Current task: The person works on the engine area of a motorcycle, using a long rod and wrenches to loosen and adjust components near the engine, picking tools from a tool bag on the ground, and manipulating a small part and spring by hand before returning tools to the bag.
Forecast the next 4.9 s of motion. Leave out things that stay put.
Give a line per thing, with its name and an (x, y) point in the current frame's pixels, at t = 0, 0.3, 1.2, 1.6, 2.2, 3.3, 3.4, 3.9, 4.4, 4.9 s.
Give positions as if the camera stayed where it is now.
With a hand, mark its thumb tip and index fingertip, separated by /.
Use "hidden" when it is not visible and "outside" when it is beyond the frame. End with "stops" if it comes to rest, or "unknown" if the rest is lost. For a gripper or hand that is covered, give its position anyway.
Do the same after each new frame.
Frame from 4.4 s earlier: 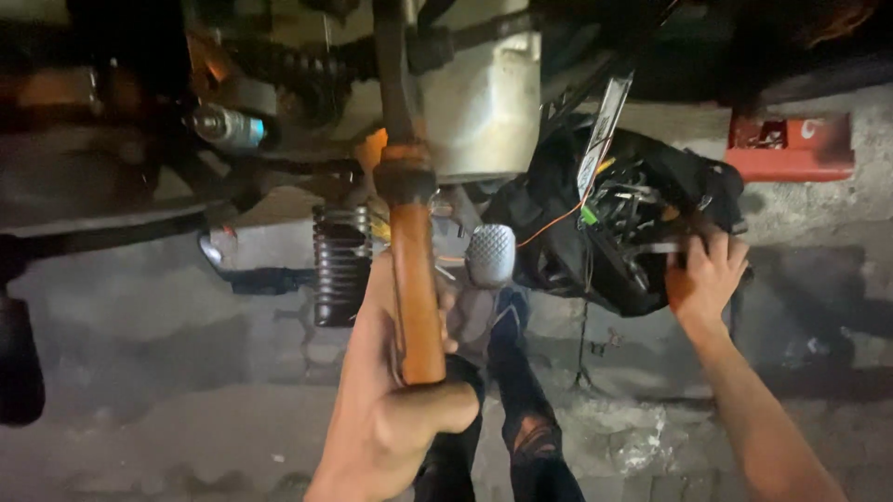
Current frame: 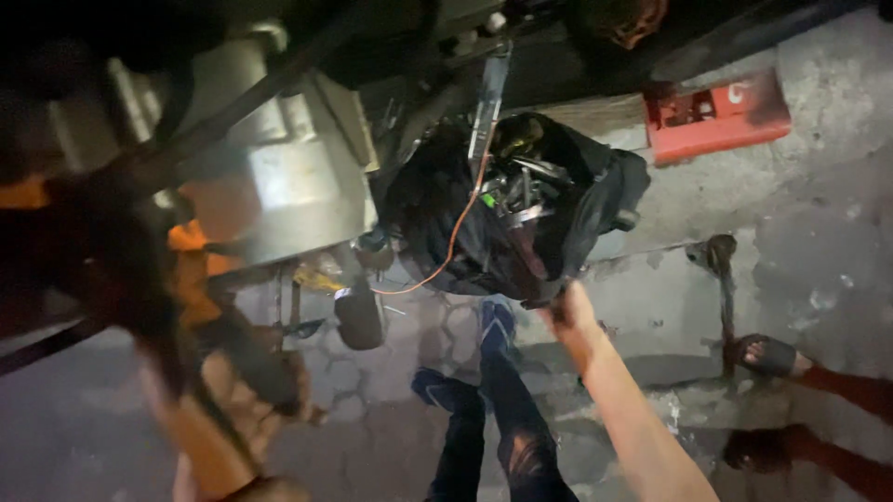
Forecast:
black tool bag: (516, 212) (534, 212) (511, 218) (522, 226) (510, 220) (503, 237) (504, 228) (502, 225) (514, 220) (506, 225)
thin orange wire: (449, 254) (449, 254) (449, 254) (449, 254) (449, 254) (449, 254) (449, 254) (449, 254) (449, 254) (430, 179)
right hand: (554, 272)/(537, 271) (585, 261)/(572, 256) (535, 245)/(532, 228) (535, 260)/(528, 239) (529, 251)/(526, 231) (537, 227)/(539, 215) (539, 224)/(541, 211) (540, 225)/(546, 214) (534, 222)/(542, 210) (543, 208)/(545, 168)

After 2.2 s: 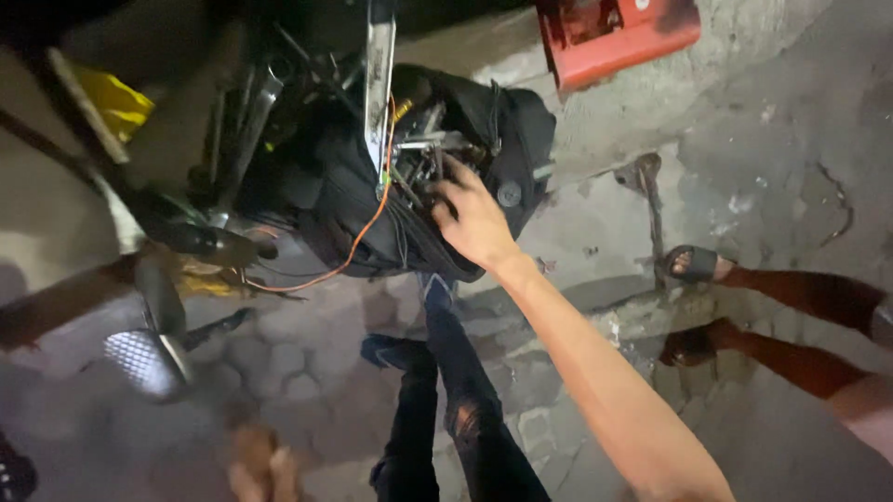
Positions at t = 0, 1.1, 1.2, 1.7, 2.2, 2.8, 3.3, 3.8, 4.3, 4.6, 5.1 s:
black tool bag: (412, 174) (398, 196) (397, 183) (394, 182) (398, 177) (389, 184) (419, 200) (428, 201) (424, 199) (425, 187) (425, 189)
thin orange wire: (349, 258) (349, 258) (349, 258) (349, 258) (349, 258) (260, 143) (258, 137) (283, 152) stops
left hand: (302, 481)/(282, 479) (262, 434)/(246, 418) (176, 452)/(159, 457) (137, 317)/(83, 321) (427, 212)/(424, 184) (337, 233)/(326, 207) (378, 187)/(319, 171) (382, 184)/(341, 160) (382, 185)/(343, 160) (414, 215)/(348, 154) (406, 221)/(352, 155)
right hand: (439, 207)/(433, 184) (440, 179)/(440, 164) (441, 175)/(442, 158) (445, 176)/(450, 162) (435, 174)/(442, 157) (443, 155)/(436, 104) (484, 194)/(469, 174) (484, 198)/(489, 191) (495, 193)/(460, 166) (476, 176)/(446, 140) (468, 173)/(468, 183)

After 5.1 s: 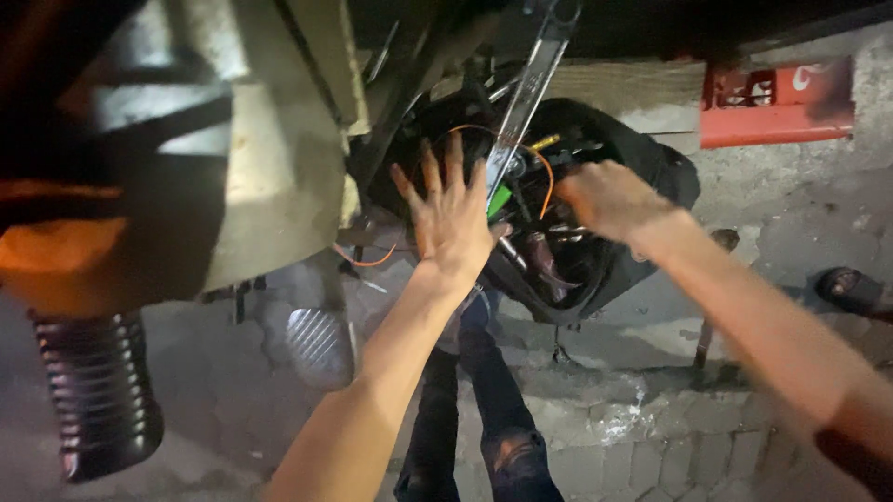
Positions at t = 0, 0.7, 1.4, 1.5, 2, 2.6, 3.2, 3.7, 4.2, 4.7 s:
wooden-handled hammer: hidden hidden hidden hidden hidden hidden (271, 402) (218, 464) (82, 387) (120, 353)
black tool bag: (544, 206) (539, 206) (549, 198) (565, 203) (504, 312) stops
combination wrench: hidden hidden (613, 186) (572, 216) (515, 290) (270, 351) (340, 206) (217, 251) (245, 183) (226, 199)
left hand: (505, 230)/(476, 149) (482, 243)/(481, 193) (486, 224)/(486, 200) (514, 239)/(508, 223) (473, 365)/(462, 326) (236, 242)/(192, 240) (251, 419)/(277, 399) outside/(189, 418) outside/(132, 340) (162, 461)/(81, 258)
right hand: (578, 201)/(571, 209) (614, 206)/(600, 188) (698, 172)/(703, 149) (654, 249)/(660, 237) (515, 321)/(515, 290) (285, 419)/(284, 336) (346, 271)/(358, 187) (241, 315)/(206, 141) (266, 270)/(258, 148) (245, 273)/(234, 182)

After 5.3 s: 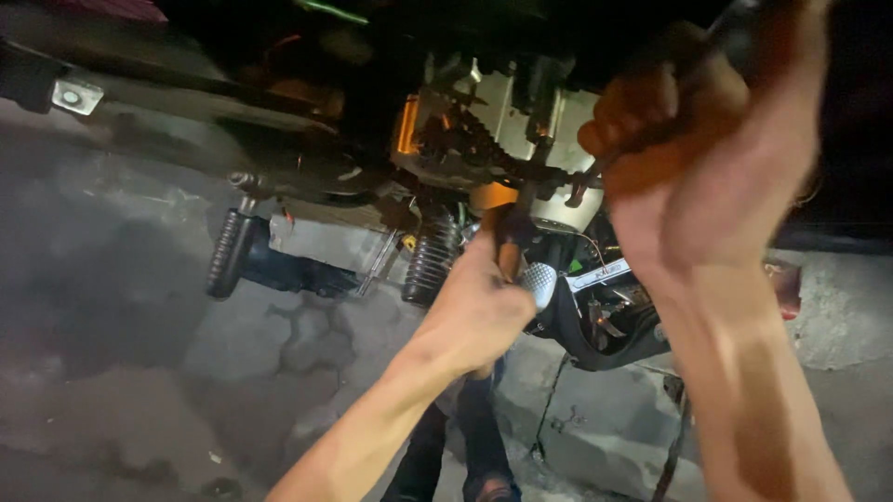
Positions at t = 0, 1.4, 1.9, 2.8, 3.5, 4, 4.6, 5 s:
wooden-handled hammer: (511, 254) (520, 247) (562, 245) (505, 255) (503, 262) (511, 256) (514, 258) (521, 253)
combination wrench: (670, 91) (697, 65) (744, 116) (685, 203) (668, 131) (674, 125) (673, 158) (675, 145)
left hand: (521, 284)/(520, 220) (511, 285)/(525, 219) (582, 274)/(581, 196) (529, 287)/(531, 192) (511, 309)/(508, 218) (525, 299)/(519, 218) (512, 292)/(520, 207) (523, 273)/(537, 216)
right hand: (832, 84)/(693, 144) (681, 26)/(673, 39) (653, 119)/(705, 106) (717, 187)/(683, 218) (678, 121)/(673, 106) (680, 123)/(687, 78) (685, 146)/(676, 142) (688, 133)/(664, 152)

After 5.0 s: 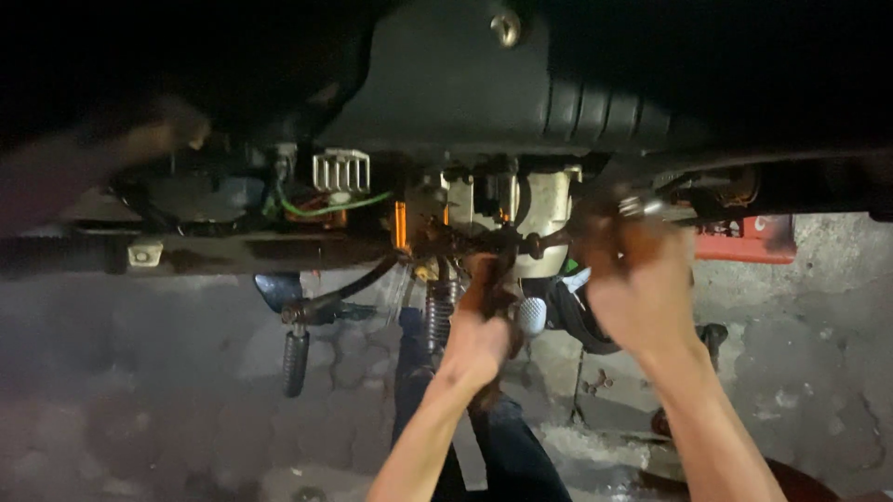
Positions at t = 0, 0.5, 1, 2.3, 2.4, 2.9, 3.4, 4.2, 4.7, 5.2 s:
wooden-handled hammer: (495, 300) (492, 299) (501, 299) (491, 296) (496, 300) (504, 304) (494, 312) (385, 258) (394, 255) (393, 251)
combination wrench: (593, 226) (580, 228) (574, 243) (601, 254) hidden hidden hidden hidden hidden hidden
left hand: (499, 319)/(506, 263) (495, 322)/(499, 270) (511, 298)/(518, 273) (503, 324)/(492, 250) (511, 327)/(494, 247) (533, 326)/(513, 268) (517, 324)/(505, 279) (408, 229)/(386, 216) (436, 239)/(422, 209) (431, 231)/(420, 213)
right hand: (600, 219)/(587, 229) (585, 238)/(569, 233) (576, 238)/(572, 242) (571, 241)/(597, 200) (533, 265)/(533, 226) (536, 227)/(534, 231) (536, 255)/(533, 240) (514, 257)/(511, 247) (518, 251)/(522, 238) (523, 214)/(543, 228)

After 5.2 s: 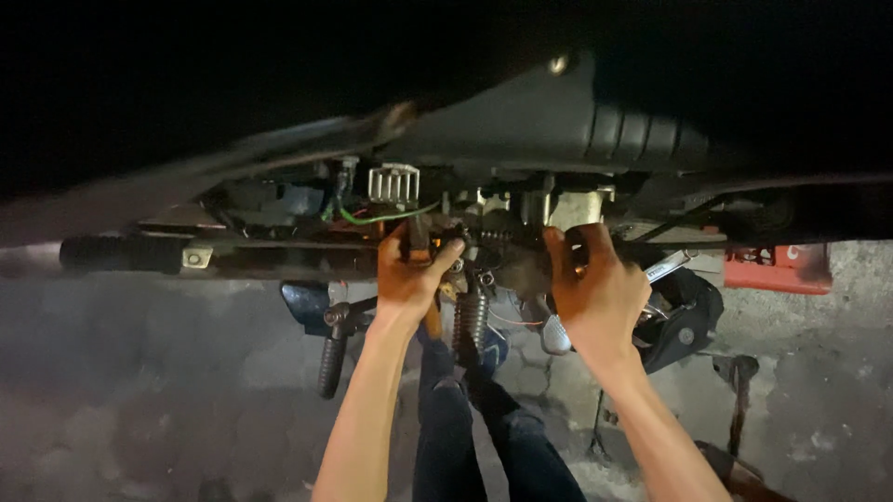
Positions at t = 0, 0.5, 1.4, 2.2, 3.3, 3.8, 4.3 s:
wooden-handled hammer: (423, 262) (422, 265) (415, 252) (425, 290) (596, 266) hidden hidden
yellow-handled tester screwdriver: hidden hidden hidden hidden (472, 314) (487, 334) (504, 356)
left hand: (460, 245)/(450, 227) (451, 243)/(440, 230) (438, 247)/(434, 218) (380, 235)/(385, 226) (486, 325)/(473, 326) (480, 340)/(473, 328) (484, 375)/(485, 361)
right hand: (553, 231)/(571, 246) (508, 261)/(524, 251) (485, 235)/(484, 238) (425, 336)/(431, 309) (588, 250)/(572, 251) (595, 248)/(581, 240) (524, 364)/(532, 349)

